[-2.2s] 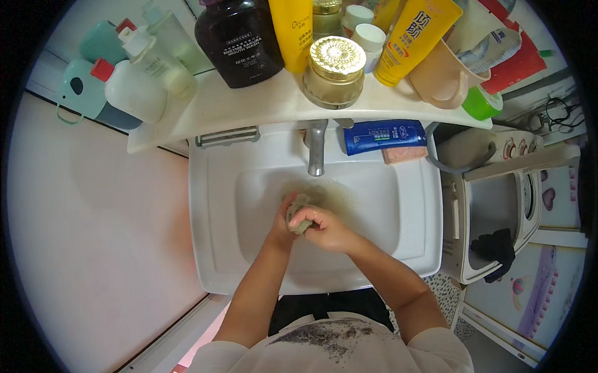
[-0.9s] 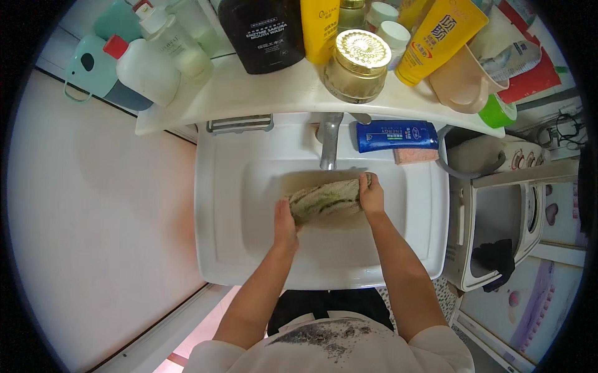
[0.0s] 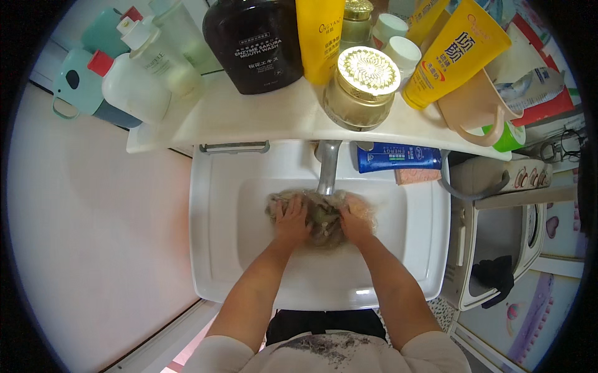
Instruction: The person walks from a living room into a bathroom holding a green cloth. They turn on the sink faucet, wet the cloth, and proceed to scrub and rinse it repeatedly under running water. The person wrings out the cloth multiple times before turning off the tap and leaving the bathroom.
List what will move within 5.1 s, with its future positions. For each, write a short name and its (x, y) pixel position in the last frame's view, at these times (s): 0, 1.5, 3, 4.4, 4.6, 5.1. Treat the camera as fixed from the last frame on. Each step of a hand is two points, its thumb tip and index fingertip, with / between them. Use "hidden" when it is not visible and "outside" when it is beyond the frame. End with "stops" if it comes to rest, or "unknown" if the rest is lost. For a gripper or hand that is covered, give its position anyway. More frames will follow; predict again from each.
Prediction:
green cloth: (318, 217) (319, 219) (312, 203) (304, 247) (293, 252) (300, 254)
left hand: (313, 226)/(308, 204) (316, 218)/(315, 204) (302, 206)/(298, 193) (293, 249)/(292, 230) (284, 253)/(283, 230) (290, 225)/(311, 229)
right hand: (341, 219)/(339, 208) (349, 215)/(327, 207) (325, 183)/(317, 181) (322, 236)/(312, 229) (314, 238)/(302, 232) (303, 277)/(297, 273)

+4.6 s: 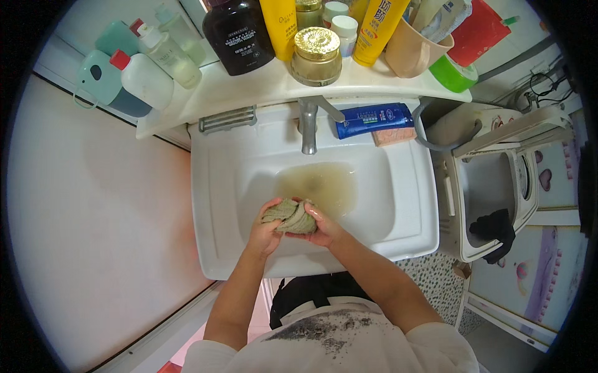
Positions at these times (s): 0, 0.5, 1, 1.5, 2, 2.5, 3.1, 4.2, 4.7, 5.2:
green cloth: (291, 216) (297, 216) (317, 196) (305, 203) (296, 229) (317, 205) hidden hidden hidden (306, 219)
left hand: (282, 218)/(279, 198) (285, 192)/(304, 194) (323, 188)/(318, 187) (295, 192)/(294, 179) (293, 203)/(306, 203) (318, 191)/(317, 187) (347, 239)/(342, 229) (340, 240)/(338, 236) (334, 252)/(332, 247) (287, 216)/(289, 205)
right hand: (308, 200)/(297, 199) (302, 237)/(296, 231) (328, 174)/(322, 171) (316, 190)/(306, 191) (303, 246)/(299, 241) (324, 186)/(319, 178) (300, 192)/(288, 198) (308, 219)/(301, 224) (297, 224)/(294, 229) (309, 210)/(299, 202)

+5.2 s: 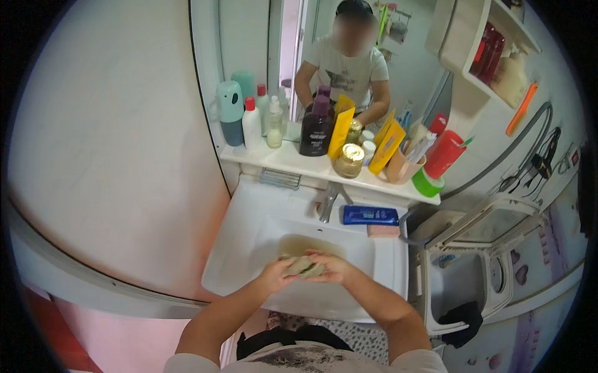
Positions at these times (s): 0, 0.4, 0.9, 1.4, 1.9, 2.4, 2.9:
green cloth: (303, 268) (288, 275) (211, 356) outside (78, 350) hidden hidden
left hand: (289, 261)/(292, 256) (263, 279)/(259, 268) (209, 362)/(189, 348) outside (77, 360)/(76, 358) unknown
right hand: (309, 258)/(302, 253) (318, 272)/(311, 259) (217, 352)/(205, 343) (126, 372)/(122, 366) (75, 348)/(75, 345) unknown

